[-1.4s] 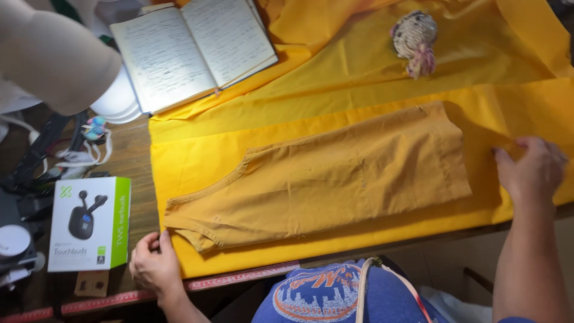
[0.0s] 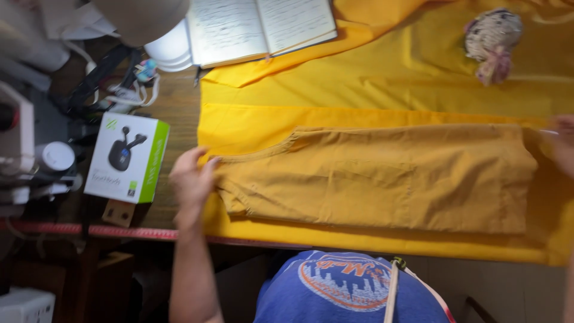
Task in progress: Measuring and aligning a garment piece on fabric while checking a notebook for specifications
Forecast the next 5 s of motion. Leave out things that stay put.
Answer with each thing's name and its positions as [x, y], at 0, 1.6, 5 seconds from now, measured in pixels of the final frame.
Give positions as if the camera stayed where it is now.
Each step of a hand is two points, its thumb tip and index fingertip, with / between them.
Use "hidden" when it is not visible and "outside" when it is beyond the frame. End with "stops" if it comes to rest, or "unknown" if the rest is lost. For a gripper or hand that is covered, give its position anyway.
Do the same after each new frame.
mustard sleeveless garment: [377, 179] [400, 31] [365, 69]
left hand: [213, 161]/[203, 152] [230, 115]/[226, 87] [315, 172]/[295, 140]

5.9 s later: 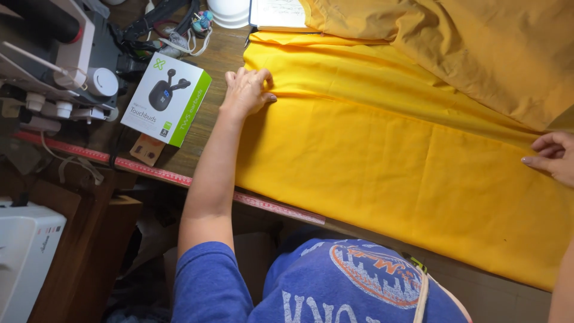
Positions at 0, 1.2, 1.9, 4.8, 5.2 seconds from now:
mustard sleeveless garment: [466, 49] [466, 49] [466, 49] [354, 207] [364, 204]
large bright yellow fabric: [413, 148] [398, 143] [391, 147] [315, 121] [315, 121]
left hand: [277, 98]/[271, 85] [300, 173]/[289, 139] [339, 173]/[333, 136] [236, 163]/[210, 142] [237, 154]/[229, 147]
right hand: [520, 156]/[533, 145] [483, 197]/[513, 168] [407, 205]/[412, 167] unknown

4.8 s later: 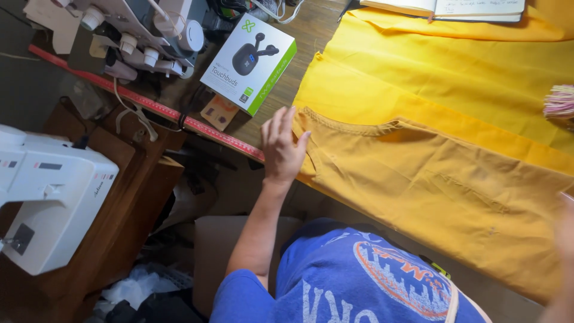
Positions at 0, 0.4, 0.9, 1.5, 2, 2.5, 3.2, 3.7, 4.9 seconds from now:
mustard sleeveless garment: [448, 193] [454, 195] [456, 194] [433, 194] [433, 190] [420, 181] [451, 191] stops
large bright yellow fabric: [457, 103] [457, 103] [457, 103] [457, 103] [457, 103] [457, 103] [437, 90] [559, 136] [516, 146]
left hand: [308, 132]/[289, 104] [310, 123]/[304, 114] [309, 125]/[301, 114] [306, 124]/[298, 120] [308, 122]/[293, 116] [324, 173]/[293, 147] [292, 110]/[291, 107] [306, 93]/[302, 88] [289, 101]/[288, 103]

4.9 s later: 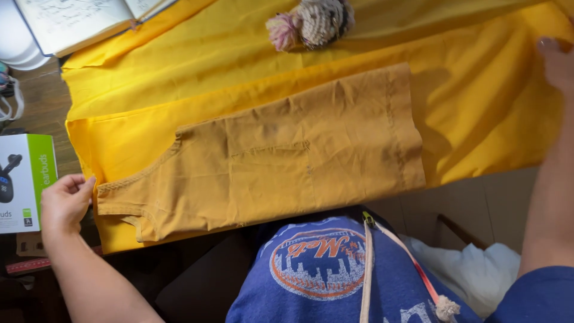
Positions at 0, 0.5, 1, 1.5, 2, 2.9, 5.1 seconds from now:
mustard sleeveless garment: [274, 161] [274, 161] [274, 161] [274, 161] [274, 161] [274, 161] [224, 173]
large bright yellow fabric: [309, 72] [305, 60] [303, 66] [299, 77] [299, 75] [299, 60] [311, 49]
left hand: [90, 178]/[91, 181] [83, 176]/[88, 178] [99, 147]/[97, 132] [309, 110]/[299, 72] [278, 74]/[260, 38] [261, 26]/[256, 11] [192, 207]/[181, 195]

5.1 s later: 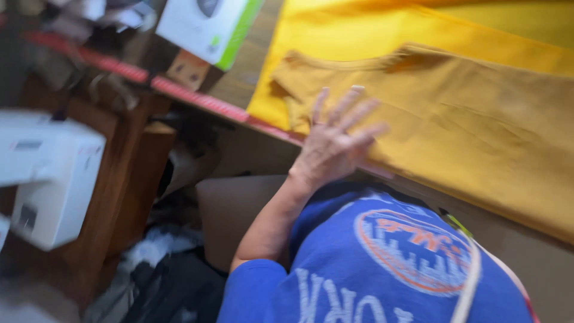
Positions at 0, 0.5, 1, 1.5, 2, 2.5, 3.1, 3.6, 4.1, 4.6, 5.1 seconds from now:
mustard sleeveless garment: [453, 130] [474, 137] [493, 147] [498, 146] [498, 146] [498, 146] [498, 146] [498, 146] [498, 146] [487, 146] [477, 140]
left hand: [374, 140]/[379, 122] [430, 185]/[459, 167] [466, 183]/[496, 137] [469, 152]/[484, 93] [524, 117]/[549, 96] [523, 149]/[564, 89] outside outside outside outside outside

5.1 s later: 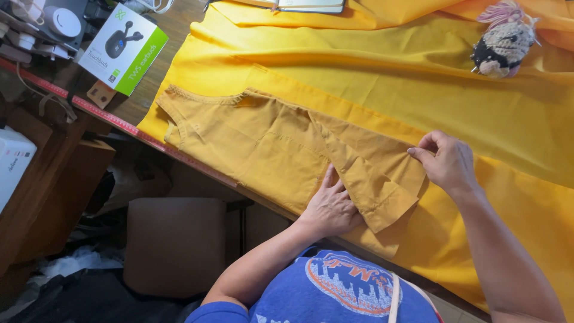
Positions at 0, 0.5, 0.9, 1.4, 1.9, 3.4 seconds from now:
mustard sleeveless garment: [300, 157] [305, 158] [306, 154] [293, 159] [302, 195] [306, 156]
left hand: [367, 207]/[371, 192] [382, 199]/[387, 172] [375, 235]/[381, 206] [384, 210]/[382, 169] [299, 288]/[282, 301] [338, 204]/[363, 181]
right hand: [409, 151]/[421, 151] [413, 185]/[419, 157] [417, 154]/[430, 139] [404, 181]/[402, 175] [350, 248]/[326, 236] [387, 229]/[398, 208]

